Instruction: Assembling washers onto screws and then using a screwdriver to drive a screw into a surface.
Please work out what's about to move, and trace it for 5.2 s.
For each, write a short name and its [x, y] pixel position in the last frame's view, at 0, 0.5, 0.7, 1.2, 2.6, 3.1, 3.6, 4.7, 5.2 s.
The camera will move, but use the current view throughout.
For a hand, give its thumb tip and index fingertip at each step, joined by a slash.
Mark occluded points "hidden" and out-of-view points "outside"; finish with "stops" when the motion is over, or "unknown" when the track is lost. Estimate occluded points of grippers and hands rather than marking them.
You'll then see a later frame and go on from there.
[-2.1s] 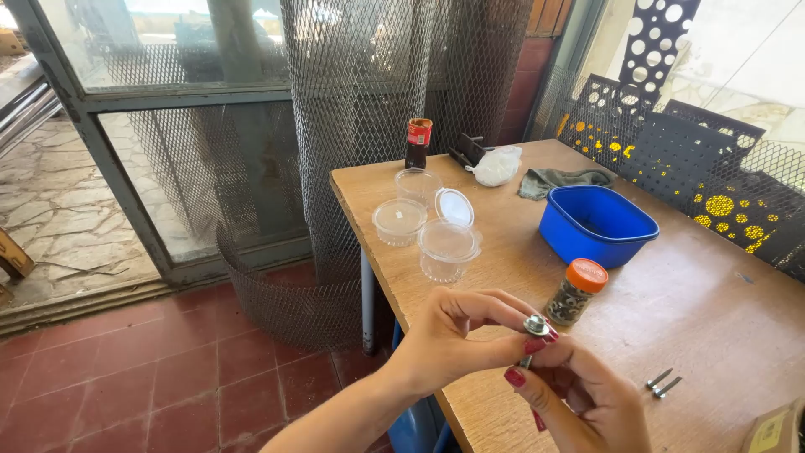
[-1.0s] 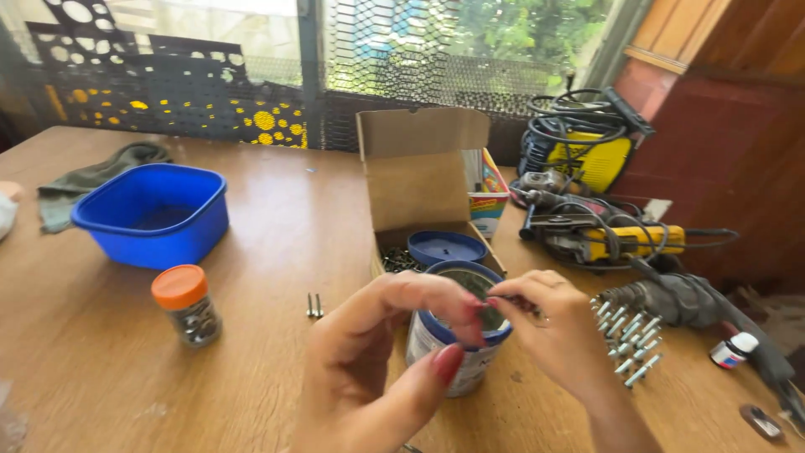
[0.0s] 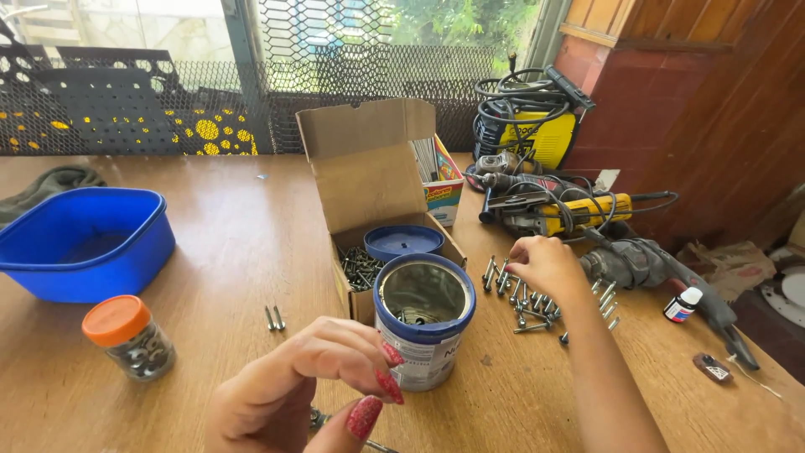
silver hex-head screw with washer: hidden hidden [522, 271] [461, 264] [446, 306] [444, 304] [459, 293] [440, 259] [437, 298]
left hand: [378, 399]/[378, 389] [402, 390]/[401, 391] [422, 381]/[416, 388] [463, 303]/[457, 273] [451, 299]/[454, 289] [449, 299]/[456, 285] [472, 315]/[463, 285] [463, 314]/[424, 242] [468, 322]/[449, 263]
right hand: [504, 269]/[510, 261] [513, 283]/[512, 278] [528, 265]/[530, 265] [482, 291]/[494, 287] [440, 339]/[431, 310] [448, 333]/[436, 310] [463, 313]/[452, 294] [450, 275]/[448, 261] [441, 286]/[437, 289]

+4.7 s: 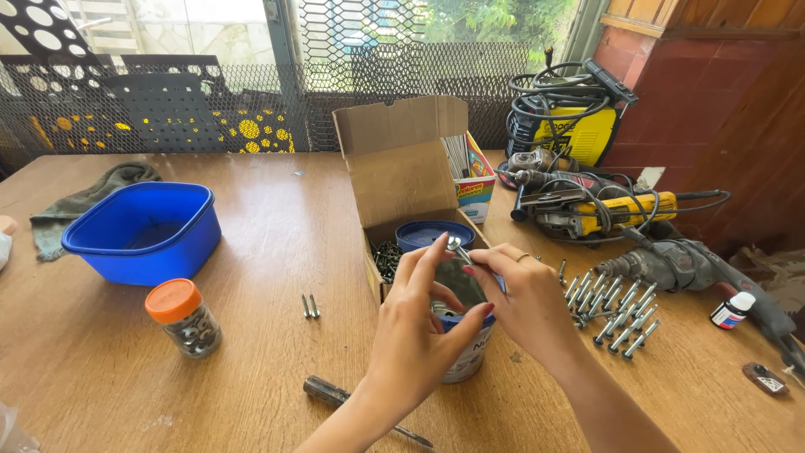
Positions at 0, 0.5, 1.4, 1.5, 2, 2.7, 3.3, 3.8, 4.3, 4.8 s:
silver hex-head screw with washer: [463, 254] [459, 293] hidden hidden hidden hidden hidden hidden hidden hidden
silver hex-head screw with washer: hidden hidden [534, 270] [534, 270] [536, 273] [504, 275] [456, 276] [448, 301] [437, 319] [356, 342]
left hand: [485, 308]/[447, 237] [489, 316]/[471, 257] [496, 323]/[488, 282] [496, 323]/[488, 282] [500, 325]/[493, 288] [500, 312]/[505, 287] [450, 277]/[460, 255] [450, 283]/[457, 265] [448, 297]/[456, 288] [347, 366]/[349, 351]
right hand: [473, 270]/[471, 256] [464, 281]/[460, 284] [541, 262]/[546, 257] [545, 264]/[543, 259] [546, 269]/[540, 265] [557, 300]/[552, 289] [492, 316]/[489, 302] [458, 356]/[469, 320] [447, 347]/[433, 315] [379, 378]/[354, 342]

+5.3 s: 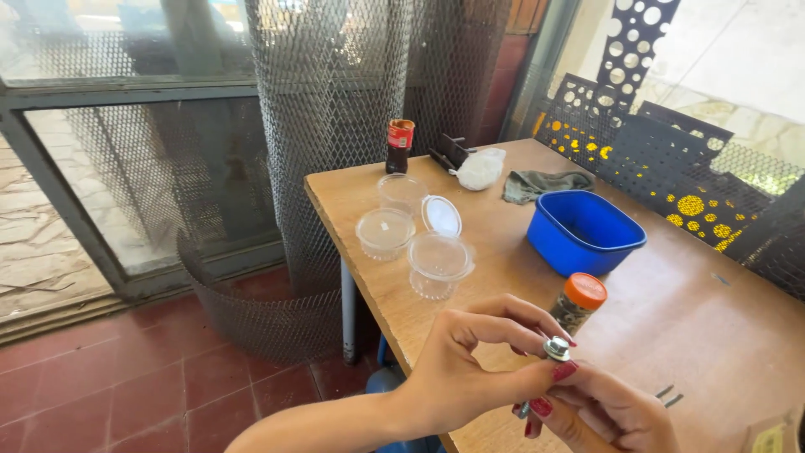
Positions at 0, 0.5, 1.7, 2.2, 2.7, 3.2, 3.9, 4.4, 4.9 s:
silver hex-head screw with washer: [542, 374] [504, 357] [513, 358] [567, 371] [525, 371] [472, 312] [460, 321] [504, 326] [712, 408]
left hand: [561, 372]/[561, 368] [518, 353]/[514, 347] [525, 373]/[526, 360] [582, 387]/[586, 378] [546, 375]/[550, 366] [478, 296]/[486, 294] [473, 306]/[479, 299] [519, 316]/[524, 308] [750, 402]/[766, 396]
right hand: [539, 416]/[540, 377] [505, 391]/[504, 352] [510, 396]/[501, 363] [555, 392]/[539, 353] [508, 402]/[505, 354] [475, 328]/[455, 302] [446, 341]/[444, 313] [502, 350]/[488, 329] [681, 433]/[680, 392]

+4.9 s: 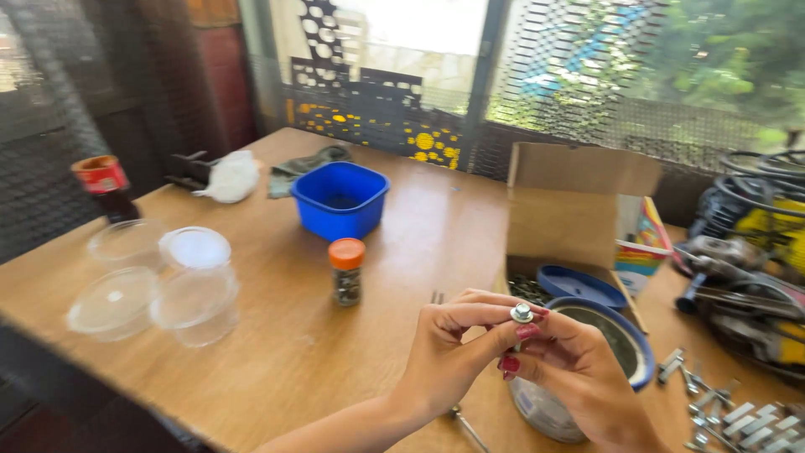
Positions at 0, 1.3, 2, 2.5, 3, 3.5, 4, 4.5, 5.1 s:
silver hex-head screw with washer: [670, 365] [704, 365] [704, 281] [663, 295] [658, 310] [668, 290] [636, 326] hidden hidden
silver hex-head screw with washer: hidden hidden [700, 362] [700, 362] [700, 362] [700, 362] [700, 362] [701, 361] [677, 270]
left hand: [525, 326]/[535, 316] [615, 359]/[596, 354] [665, 333]/[675, 298] [651, 315]/[656, 304] [662, 325]/[668, 319] [659, 324]/[666, 316] [616, 340]/[611, 339] [633, 338]/[626, 335] [657, 313]/[665, 302]
right hand: [507, 366]/[501, 329] [698, 370]/[707, 372] [749, 307]/[732, 301] [640, 340]/[626, 315] [621, 359]/[635, 346] [675, 339]/[670, 319] [699, 343]/[717, 336] [712, 354]/[711, 352] [709, 318]/[703, 310]

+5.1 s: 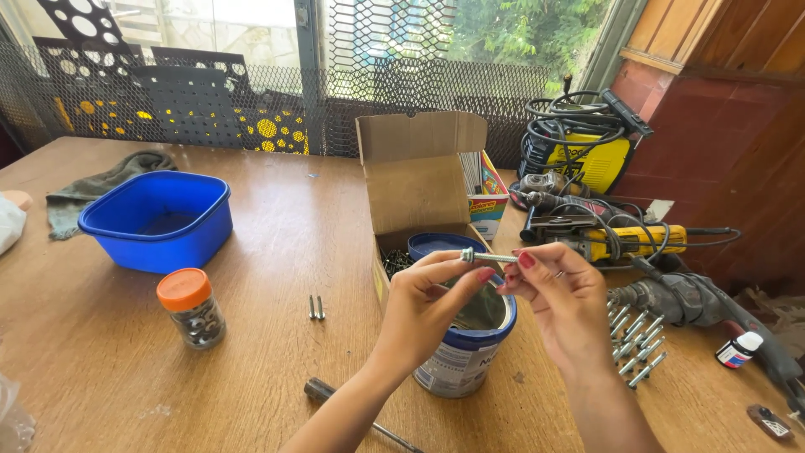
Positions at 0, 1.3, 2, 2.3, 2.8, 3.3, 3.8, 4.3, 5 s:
silver hex-head screw with washer: [489, 257] [473, 289] [496, 278] [486, 307] hidden hidden hidden hidden hidden
silver hex-head screw with washer: hidden hidden [537, 257] [537, 257] hidden hidden hidden [509, 211] [482, 290]
left hand: [487, 277]/[492, 263] [492, 284]/[488, 268] [492, 294]/[496, 285] [479, 316]/[472, 318] [479, 307]/[468, 306] [488, 310]/[479, 304] [485, 307]/[477, 303] [478, 293]/[472, 293] [488, 298]/[489, 287]
right hand: [524, 264]/[519, 259] [465, 306]/[471, 297] [575, 232]/[577, 229] [540, 241]/[543, 245] [508, 260]/[528, 265] [531, 258]/[534, 264] [547, 264]/[538, 269] [507, 215]/[516, 209] [480, 315]/[497, 299]

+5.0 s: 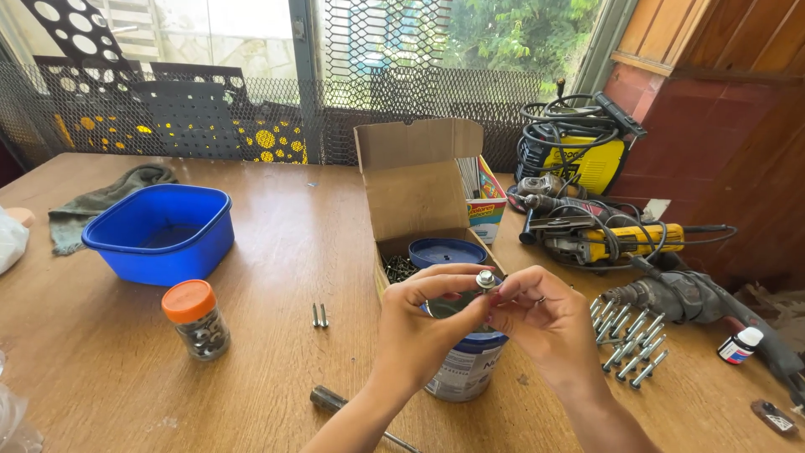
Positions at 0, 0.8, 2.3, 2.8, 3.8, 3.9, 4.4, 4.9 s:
silver hex-head screw with washer: [487, 288] [482, 297] [513, 319] [472, 306] hidden hidden hidden hidden
left hand: [492, 298]/[492, 287] [501, 296]/[494, 290] [519, 323]/[528, 314] [471, 312]/[459, 312] [456, 328]/[452, 312] [456, 328]/[452, 311] [479, 330]/[450, 329] [481, 337]/[470, 319]
right hand: [484, 316]/[500, 299] [485, 327]/[480, 305] [504, 313]/[500, 304] [586, 282]/[585, 265] [549, 332]/[551, 316] [557, 315]/[559, 301] [578, 316]/[582, 313] [580, 312]/[584, 309]

